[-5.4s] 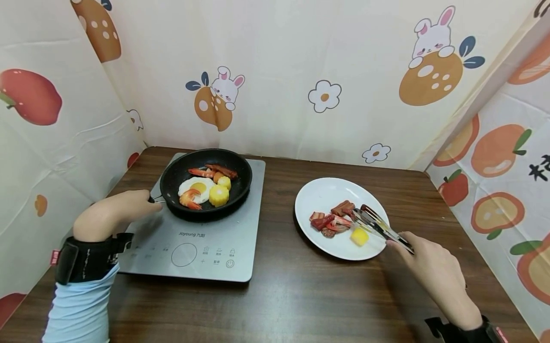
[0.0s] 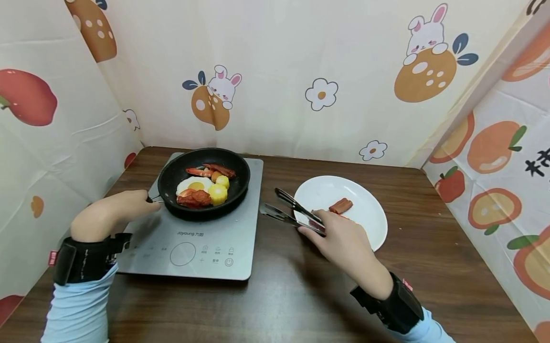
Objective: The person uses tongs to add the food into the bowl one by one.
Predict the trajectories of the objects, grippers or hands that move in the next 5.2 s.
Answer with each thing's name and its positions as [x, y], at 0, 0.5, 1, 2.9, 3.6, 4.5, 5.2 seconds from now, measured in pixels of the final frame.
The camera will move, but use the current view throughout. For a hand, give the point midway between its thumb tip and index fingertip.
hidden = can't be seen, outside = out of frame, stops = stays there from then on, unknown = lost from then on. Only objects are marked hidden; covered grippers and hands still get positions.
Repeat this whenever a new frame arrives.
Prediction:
metal tongs: [301, 215] [344, 227] [382, 236] [379, 230] [338, 203] [265, 181] [259, 186]
yellow potato piece: hidden [355, 235] [355, 235] [354, 214] [311, 190] [239, 176] [232, 187]
right hand: [306, 228] [349, 238] [387, 249] [384, 242] [340, 213] [270, 191] [264, 195]

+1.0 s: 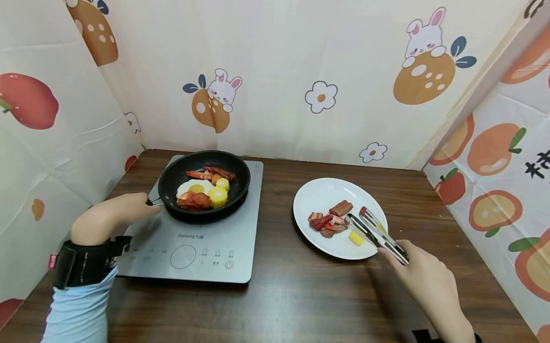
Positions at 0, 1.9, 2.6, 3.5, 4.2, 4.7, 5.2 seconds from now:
metal tongs: [382, 238] [379, 232] [338, 205] [265, 183] [259, 188] [259, 189] [265, 190]
yellow potato piece: [356, 238] [354, 216] [311, 192] [239, 179] [233, 190] stops
right hand: [388, 251] [384, 244] [341, 215] [270, 193] [264, 197] [265, 197] [270, 198]

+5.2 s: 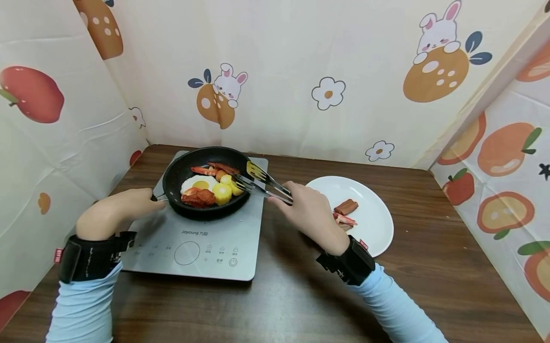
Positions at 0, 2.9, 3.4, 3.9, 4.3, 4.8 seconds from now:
metal tongs: [270, 188] [346, 229] [343, 222] [326, 210] [305, 194] [268, 173]
dark red meat slice: hidden [325, 218] [319, 210] [303, 196] [286, 181] [250, 159]
right hand: [275, 197] [356, 243] [349, 233] [332, 220] [309, 206] [272, 181]

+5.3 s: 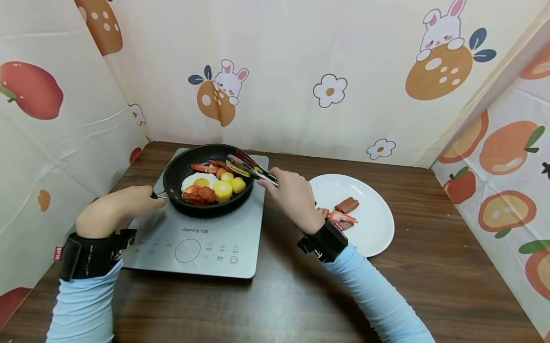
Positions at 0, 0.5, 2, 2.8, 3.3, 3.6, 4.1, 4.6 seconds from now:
metal tongs: [258, 171] [259, 172] [344, 195] [396, 216] [382, 211] [374, 209] [370, 208] [367, 203]
brown rectangular meat piece: [346, 205] [346, 205] [346, 205] [346, 205] [346, 205] [345, 204] [345, 203] [343, 194]
right hand: [262, 178] [264, 179] [348, 202] [400, 223] [388, 218] [379, 216] [377, 215] [374, 209]

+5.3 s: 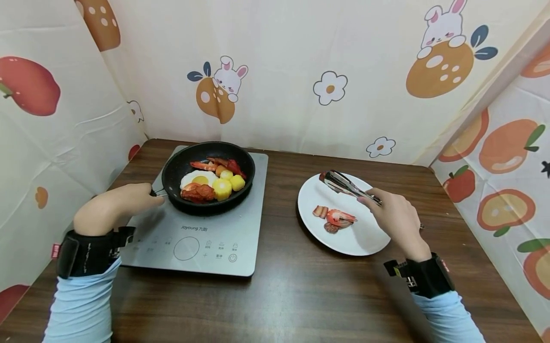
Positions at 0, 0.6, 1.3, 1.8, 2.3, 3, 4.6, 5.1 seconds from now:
metal tongs: [357, 191] [306, 169] [238, 162] [227, 167] [226, 168] [230, 174] [299, 201] [346, 211]
brown rectangular meat piece: [332, 181] [281, 158] [212, 158] [205, 168] stops
right hand: [363, 197] [312, 177] [247, 171] [234, 174] [235, 176] [238, 181] [305, 212] [352, 218]

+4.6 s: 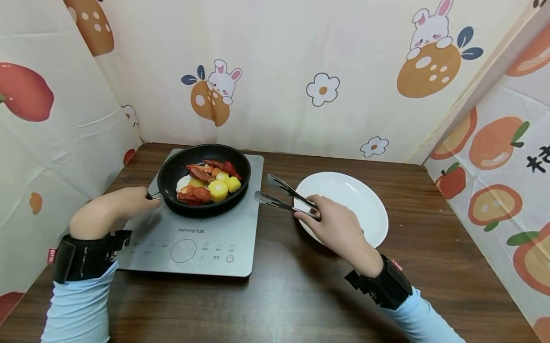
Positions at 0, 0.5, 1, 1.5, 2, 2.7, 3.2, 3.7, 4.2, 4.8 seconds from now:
metal tongs: [294, 201] [341, 210] [360, 225] [358, 220] [359, 221] [354, 213] [329, 197] [280, 176] [223, 174] [209, 177]
red and white crab claw: [334, 217] [334, 217] [334, 217] [338, 214] [339, 214] [333, 206] [307, 188] [259, 168] [203, 170] [198, 175]
right hand: [300, 211] [347, 217] [366, 232] [367, 229] [368, 229] [361, 220] [334, 204] [284, 182] [233, 183] [221, 185]

